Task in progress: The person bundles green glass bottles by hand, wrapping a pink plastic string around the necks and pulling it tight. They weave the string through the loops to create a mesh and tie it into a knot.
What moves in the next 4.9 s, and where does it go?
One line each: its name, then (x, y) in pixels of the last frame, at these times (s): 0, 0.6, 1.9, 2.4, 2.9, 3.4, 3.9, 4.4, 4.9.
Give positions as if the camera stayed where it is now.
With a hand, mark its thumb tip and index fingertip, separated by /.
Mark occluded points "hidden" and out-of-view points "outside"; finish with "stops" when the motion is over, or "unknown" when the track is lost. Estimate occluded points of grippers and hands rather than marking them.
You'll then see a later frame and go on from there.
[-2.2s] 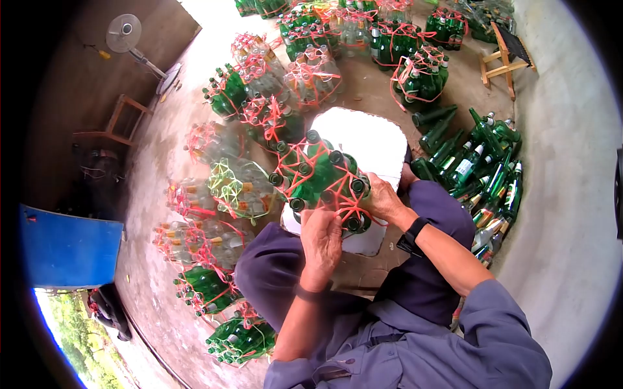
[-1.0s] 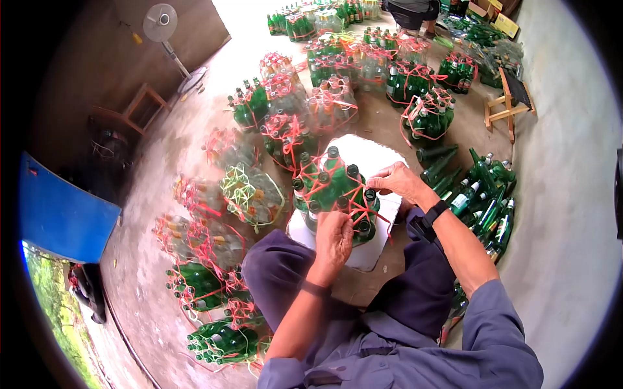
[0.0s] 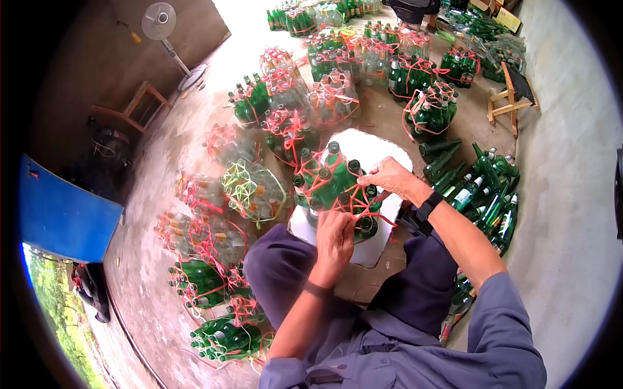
pink plastic string: (355, 203) (353, 207) (351, 206) (350, 204) (352, 204) (346, 205) stops
left hand: (353, 219)/(352, 218) (348, 214)/(345, 215) (343, 211)/(342, 213) stops
right hand: (360, 178)/(371, 185) (368, 207)/(370, 197) (362, 206)/(368, 204) (357, 201)/(361, 197) (358, 203)/(365, 203) (351, 202)/(356, 200) (350, 208)/(345, 191) (353, 209)/(348, 188) (353, 209)/(354, 196)

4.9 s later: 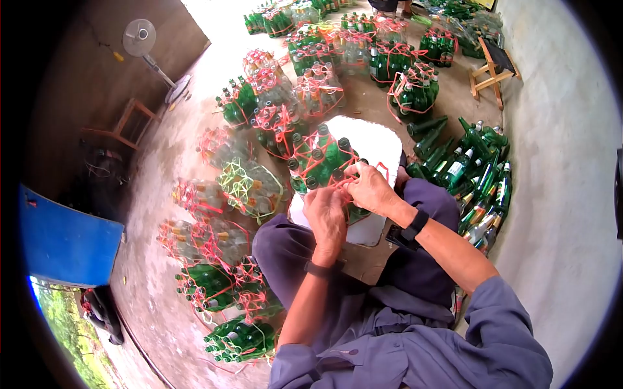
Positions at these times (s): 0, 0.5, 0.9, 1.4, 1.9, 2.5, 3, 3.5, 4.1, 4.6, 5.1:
pink plastic string: (343, 184) (344, 184) (346, 184) (340, 183) (342, 184) (348, 187) (347, 186) (345, 186) (349, 193) (353, 195) (356, 198)
left hand: (337, 191)/(335, 189) (337, 190)/(338, 191) (337, 191)/(338, 191) (335, 191)/(336, 191) (336, 192)/(338, 191) (341, 191)/(344, 193) (342, 193)/(343, 193) (341, 192)/(341, 192) (344, 195)/(345, 195) (349, 197)/(348, 196) (352, 196)/(352, 190)
right hand: (348, 184)/(347, 173) (348, 187)/(351, 170) (355, 190)/(359, 181) (348, 195)/(349, 192) (350, 191)/(351, 189) (357, 192)/(359, 188) (352, 196)/(354, 191) (348, 194)/(352, 190) (355, 214)/(360, 212) (366, 230)/(371, 228) (371, 244)/(376, 242)

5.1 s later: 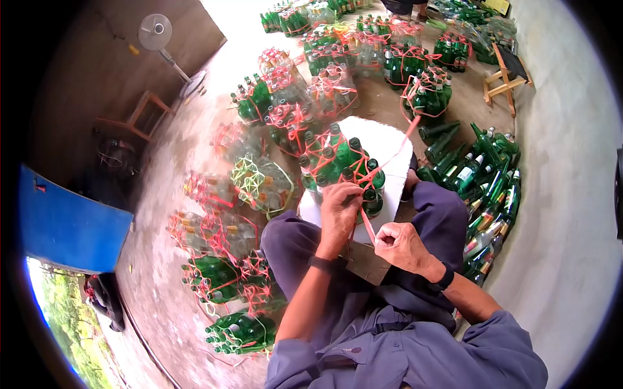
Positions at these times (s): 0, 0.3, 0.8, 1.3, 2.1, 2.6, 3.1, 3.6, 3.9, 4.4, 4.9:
left hand: (360, 195)/(360, 189) (360, 194)/(360, 189) (360, 196)/(360, 189) (357, 192)/(361, 187) (352, 196)/(358, 183) (354, 196)/(355, 183) (354, 196)/(354, 184) (351, 193)/(348, 174) stops
right hand: (376, 242)/(381, 241) (377, 254)/(382, 251) (379, 257)/(385, 255) (378, 258)/(385, 257) (384, 225)/(395, 230) (378, 164)/(380, 172) (381, 167)/(382, 173) (364, 177)/(368, 179) (359, 179)/(363, 178) stops

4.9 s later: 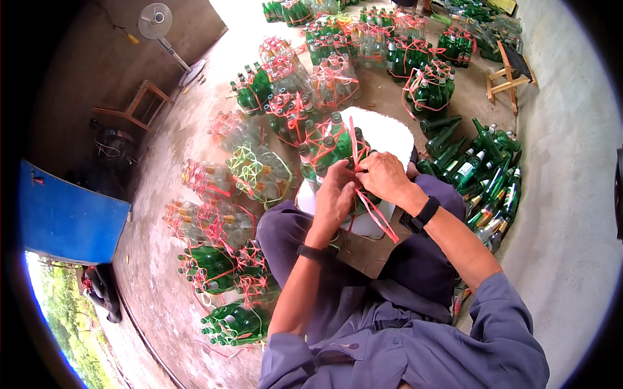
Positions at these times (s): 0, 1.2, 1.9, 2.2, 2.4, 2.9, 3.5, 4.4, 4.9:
left hand: (352, 183)/(347, 160) (349, 180)/(351, 164) (344, 180)/(342, 162) (348, 187)/(345, 166) (349, 186)/(349, 162) (338, 179)/(338, 168) (335, 179)/(338, 175) (343, 187)/(342, 167) (334, 186)/(335, 172)
right hand: (359, 171)/(363, 168) (359, 177)/(357, 173) (368, 174)/(370, 158) (360, 184)/(359, 160) (363, 185)/(365, 161) (378, 189)/(379, 168) (380, 196)/(385, 175) (376, 214)/(379, 213) (380, 215)/(381, 213)

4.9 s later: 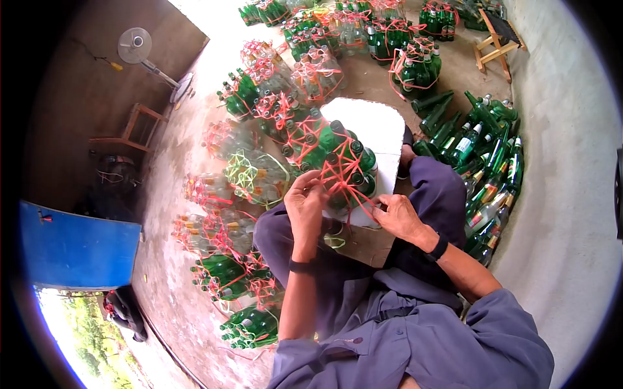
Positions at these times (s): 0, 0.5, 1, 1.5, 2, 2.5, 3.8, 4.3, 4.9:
left hand: (320, 183)/(319, 169) (303, 190)/(300, 171) (297, 185)/(261, 161) (340, 186)/(342, 156) (340, 187)/(343, 162) (339, 185)/(343, 162) (340, 183)/(351, 160) (319, 210)/(317, 185) (281, 240)/(278, 224)
right hand: (372, 205)/(374, 203) (376, 207)/(378, 207) (379, 210)/(380, 200) (376, 209)/(377, 204) (371, 214)/(372, 224) (367, 218)/(366, 226) (354, 212)/(361, 217) (371, 221)/(375, 219) (407, 178)/(408, 178)

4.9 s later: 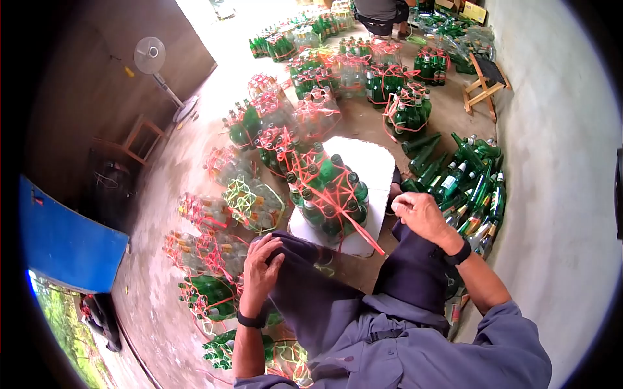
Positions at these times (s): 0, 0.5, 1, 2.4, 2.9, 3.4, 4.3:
pink plastic string: (341, 211) (341, 211) (341, 211) (325, 197) stops
left hand: (281, 255)/(279, 241) (283, 255)/(282, 241) (286, 226)/(291, 214) (275, 170)/(281, 169) (275, 172)/(282, 171) (280, 173)/(287, 173) (283, 172)/(290, 174)
right hand: (396, 203)/(396, 204) (385, 177)/(392, 174) (361, 173)/(366, 164) (334, 186)/(308, 164) (330, 186)/(305, 171) stops

